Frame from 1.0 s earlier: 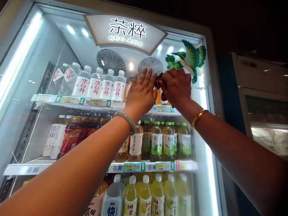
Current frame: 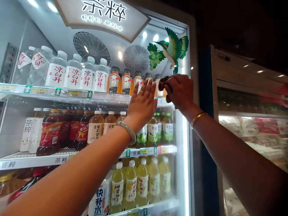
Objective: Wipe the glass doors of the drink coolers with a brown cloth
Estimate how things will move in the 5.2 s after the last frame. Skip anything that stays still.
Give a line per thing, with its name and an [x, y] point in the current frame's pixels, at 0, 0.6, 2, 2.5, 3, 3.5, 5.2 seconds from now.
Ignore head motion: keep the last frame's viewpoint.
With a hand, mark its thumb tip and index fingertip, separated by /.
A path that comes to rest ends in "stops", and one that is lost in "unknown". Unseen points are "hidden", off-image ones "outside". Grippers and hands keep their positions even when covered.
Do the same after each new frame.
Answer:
brown cloth: [165, 86] [177, 96] [146, 97] [139, 103] [116, 87] [117, 93] hidden
left hand: [155, 99]/[157, 83] [154, 102]/[156, 86] [128, 100]/[131, 84] [112, 100]/[115, 81] [85, 101]/[87, 79] [89, 97]/[90, 79] unknown
right hand: [167, 87]/[167, 85] [173, 96]/[173, 95] [142, 100]/[143, 93] [135, 109]/[135, 99] [109, 91]/[114, 88] [107, 92]/[114, 86] unknown

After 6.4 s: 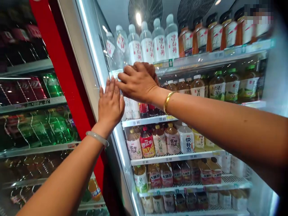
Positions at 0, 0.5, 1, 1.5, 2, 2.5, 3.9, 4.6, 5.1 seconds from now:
brown cloth: [151, 71] [145, 77] [163, 94] [191, 103] [199, 106] [212, 104] [248, 105] [249, 112] [261, 119]
left hand: [123, 97]/[119, 80] [121, 106]/[114, 90] [128, 118]/[121, 104] [154, 117]/[150, 101] [182, 111]/[179, 95] [182, 113]/[180, 97] [210, 114]/[213, 99] [235, 114]/[235, 99] [246, 121]/[249, 106]
right hand: [122, 82]/[122, 81] [120, 93]/[117, 92] [137, 108]/[134, 105] [160, 111]/[158, 109] [195, 106]/[193, 104] [209, 107]/[208, 106] [245, 106]/[245, 105] [251, 112]/[251, 112] [262, 119]/[267, 118]

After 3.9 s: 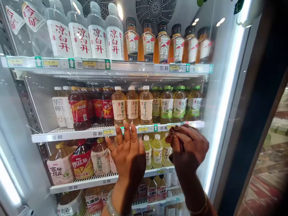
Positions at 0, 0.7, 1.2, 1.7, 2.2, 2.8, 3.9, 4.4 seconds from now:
brown cloth: [174, 133] [176, 140] [187, 147] [191, 154] [187, 156] [178, 164] [133, 167] [109, 176]
left hand: [139, 139]/[134, 125] [165, 141]/[161, 126] [177, 148]/[178, 133] [180, 151]/[183, 136] [177, 159]/[181, 144] [169, 160]/[168, 144] [122, 174]/[118, 157] [99, 176]/[94, 158]
right hand: [171, 134]/[171, 133] [178, 141]/[177, 141] [189, 147]/[192, 147] [194, 153]/[196, 154] [184, 159]/[186, 158] [176, 165]/[177, 165] [136, 164]/[135, 164] [116, 175]/[113, 173]

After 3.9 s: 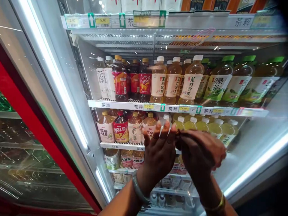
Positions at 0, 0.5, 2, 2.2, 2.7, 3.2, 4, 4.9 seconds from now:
brown cloth: [179, 140] [156, 143] [126, 135] [135, 137] [117, 143] [104, 147] [122, 164] [129, 167]
left hand: [169, 144]/[173, 127] [148, 141]/[147, 124] [121, 143]/[124, 130] [115, 143]/[119, 133] [105, 145]/[102, 130] [96, 146]/[86, 132] [95, 159]/[89, 149] [99, 163]/[95, 151]
right hand: [181, 139]/[183, 137] [162, 143]/[161, 141] [131, 136]/[129, 133] [138, 136]/[136, 134] [122, 144]/[119, 142] [108, 147]/[105, 146] [95, 159]/[91, 157] [103, 159]/[100, 159]

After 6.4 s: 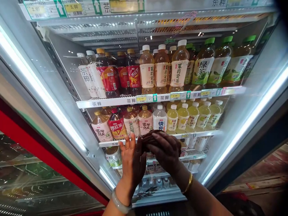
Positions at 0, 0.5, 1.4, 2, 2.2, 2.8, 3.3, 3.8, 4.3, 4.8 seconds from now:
brown cloth: [153, 139] [164, 139] [189, 133] [205, 135] [204, 137] [232, 131] [239, 137] [225, 139] [220, 145] [195, 150]
left hand: [141, 151]/[139, 138] [152, 148]/[153, 136] [170, 150]/[173, 138] [186, 148]/[190, 135] [195, 148]/[199, 136] [223, 149]/[228, 135] [221, 152]/[226, 139] [208, 153]/[214, 141] [193, 154]/[197, 141] [182, 157]/[185, 145]
right hand: [154, 150]/[149, 148] [167, 147]/[162, 145] [191, 138]/[188, 137] [205, 139]/[205, 138] [204, 143]/[202, 142] [233, 137]/[233, 136] [239, 142]/[240, 140] [225, 146]/[226, 145] [215, 150]/[215, 148] [192, 153]/[191, 151]

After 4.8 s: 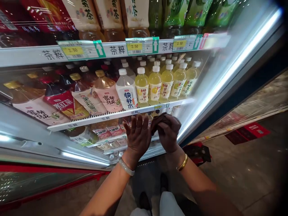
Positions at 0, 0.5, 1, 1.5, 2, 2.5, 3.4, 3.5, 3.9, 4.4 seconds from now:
brown cloth: [160, 121] [146, 122] [145, 126] [145, 121] [144, 119] [143, 121] [135, 135] [140, 134] [148, 134] [141, 132]
left hand: [148, 129]/[147, 117] [137, 130]/[133, 119] [136, 132]/[132, 120] [136, 132]/[132, 120] [135, 132]/[132, 121] [134, 132]/[132, 121] [128, 131]/[127, 127] [130, 131]/[129, 127] [133, 130]/[131, 125] [131, 132]/[128, 125]
right hand: [157, 124]/[156, 123] [143, 126]/[141, 126] [142, 127]/[140, 127] [149, 124]/[144, 124] [147, 122]/[141, 122] [145, 123]/[140, 123] [139, 136]/[132, 132] [142, 136]/[136, 131] [147, 140]/[144, 129] [137, 133]/[134, 131]

